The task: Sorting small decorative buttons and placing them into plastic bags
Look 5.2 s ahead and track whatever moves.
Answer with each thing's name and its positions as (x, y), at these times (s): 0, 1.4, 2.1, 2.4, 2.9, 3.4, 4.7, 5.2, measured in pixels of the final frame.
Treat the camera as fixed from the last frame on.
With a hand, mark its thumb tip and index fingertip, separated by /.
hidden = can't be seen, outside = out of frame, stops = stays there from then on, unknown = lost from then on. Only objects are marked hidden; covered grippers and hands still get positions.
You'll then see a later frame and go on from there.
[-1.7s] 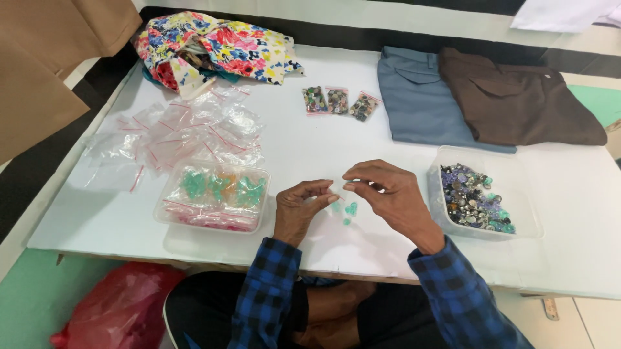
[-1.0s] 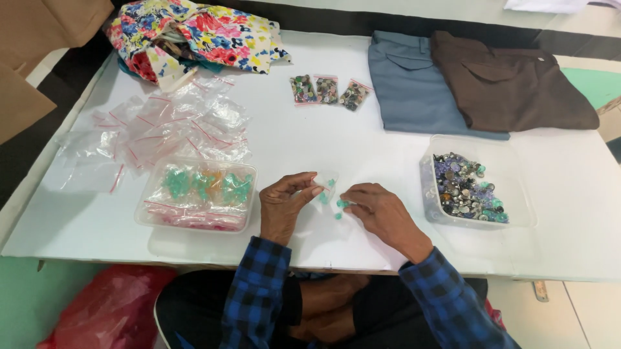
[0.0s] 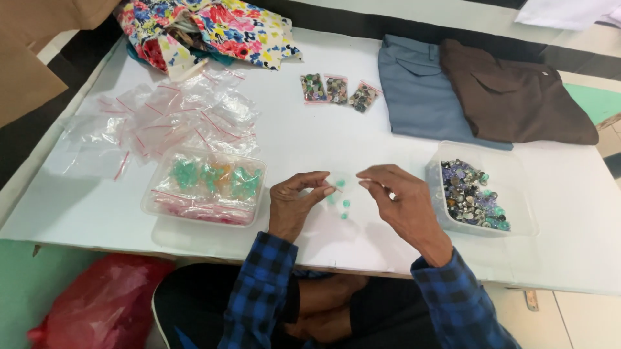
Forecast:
small clear zip bag for teal buttons: (335, 190) (335, 189) (337, 172) (334, 177) (328, 168) (329, 163) (340, 164) (272, 181)
left hand: (335, 190)/(327, 172) (335, 193)/(326, 174) (349, 168)/(334, 157) (341, 159)/(335, 157) (319, 147)/(314, 150) (318, 142)/(310, 142) (315, 160)/(314, 158) (234, 207)/(228, 217)
right hand: (363, 183)/(358, 176) (337, 204)/(357, 162) (354, 166)/(347, 152) (349, 162)/(341, 155) (343, 176)/(343, 148) (343, 170)/(343, 148) (348, 166)/(347, 151) (274, 173)/(274, 160)

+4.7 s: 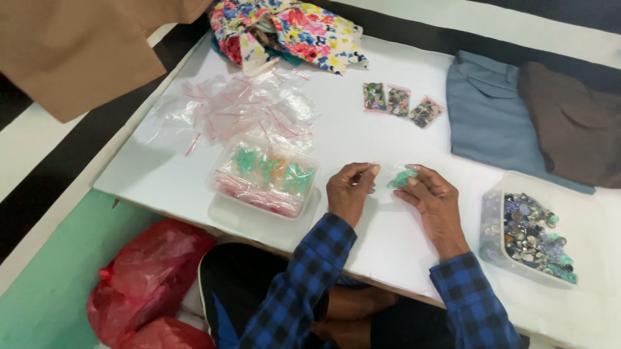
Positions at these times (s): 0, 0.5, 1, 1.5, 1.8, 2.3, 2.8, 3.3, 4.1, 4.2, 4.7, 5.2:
small clear zip bag for teal buttons: (398, 177) (329, 184) (295, 179) (291, 181) (291, 179) (298, 174) (306, 178) stops
left hand: (376, 170)/(375, 168) (298, 202)/(292, 211) (287, 201)/(282, 195) (282, 200)/(278, 188) (281, 202)/(280, 191) (289, 200)/(287, 187) (416, 237)/(419, 225) (521, 218)/(561, 201) (521, 217)/(551, 203) (521, 215)/(552, 196) (522, 209)/(543, 196) (547, 225)/(559, 204)
right hand: (409, 182)/(410, 166) (337, 177)/(338, 164) (294, 198)/(284, 177) (290, 204)/(287, 177) (289, 206)/(288, 175) (297, 207)/(291, 172) (449, 214)/(449, 193) (574, 223)/(558, 220) (568, 252)/(565, 246) (579, 250)/(560, 244) (562, 223)/(547, 219) (574, 226)/(563, 219)

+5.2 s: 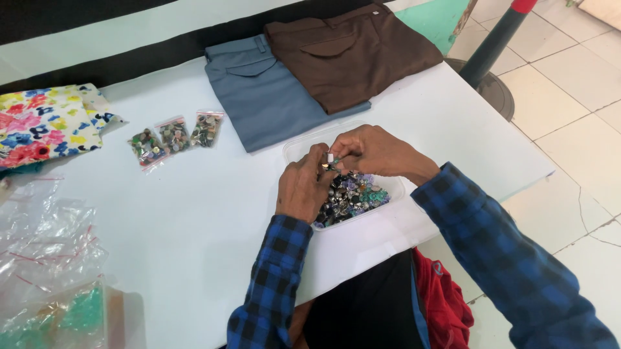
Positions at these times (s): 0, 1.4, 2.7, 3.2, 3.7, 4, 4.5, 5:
small bunch of teal buttons: hidden hidden (330, 159) (232, 235) (233, 239) (233, 238) (233, 240) (235, 244)
left hand: (333, 175)/(327, 153) (332, 174)/(332, 162) (324, 165)/(324, 162) (227, 242)/(222, 240) (230, 249)/(223, 233) (230, 248)/(223, 233) (231, 252)/(222, 235) (218, 253)/(208, 242)
right hand: (341, 168)/(333, 166) (357, 150)/(347, 155) (337, 158)/(330, 161) (233, 234)/(236, 239) (236, 249)/(222, 232) (232, 249)/(221, 232) (231, 251)/(218, 234) (240, 262)/(233, 249)

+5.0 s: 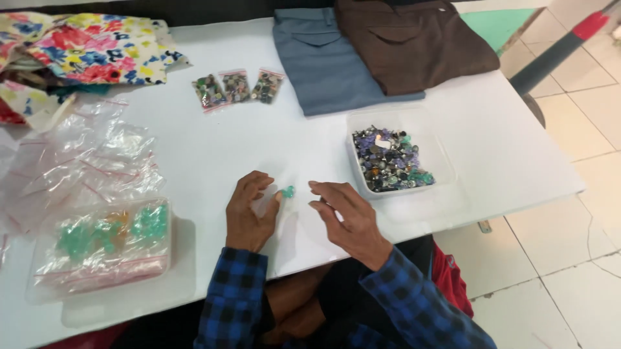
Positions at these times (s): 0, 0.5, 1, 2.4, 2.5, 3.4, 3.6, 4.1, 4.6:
left hand: (279, 194)/(272, 182) (385, 168)/(395, 159) (383, 163)/(389, 151) (387, 137)/(388, 131) (385, 139)/(387, 131) (379, 140)/(382, 131) (380, 142)/(384, 131) (388, 150)/(392, 143) (386, 140)/(387, 136)
right hand: (312, 201)/(310, 186) (406, 142)/(404, 137) (400, 152)/(396, 148) (409, 132)/(398, 125) (409, 132)/(399, 129) (398, 153)/(392, 150) (402, 140)/(398, 141) (405, 141)/(392, 143) (395, 137)/(392, 128)

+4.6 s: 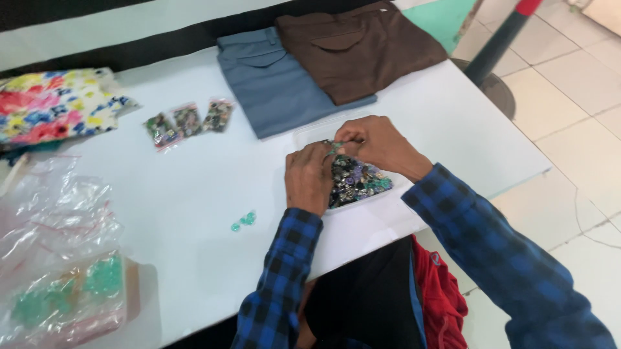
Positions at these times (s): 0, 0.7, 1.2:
small bunch of teal buttons: (336, 148) (233, 243) (236, 242)
left hand: (332, 155)/(331, 152) (233, 243)/(228, 239) (236, 242)/(232, 235)
right hand: (340, 152)/(336, 142) (239, 244)/(235, 238) (242, 250)/(232, 233)

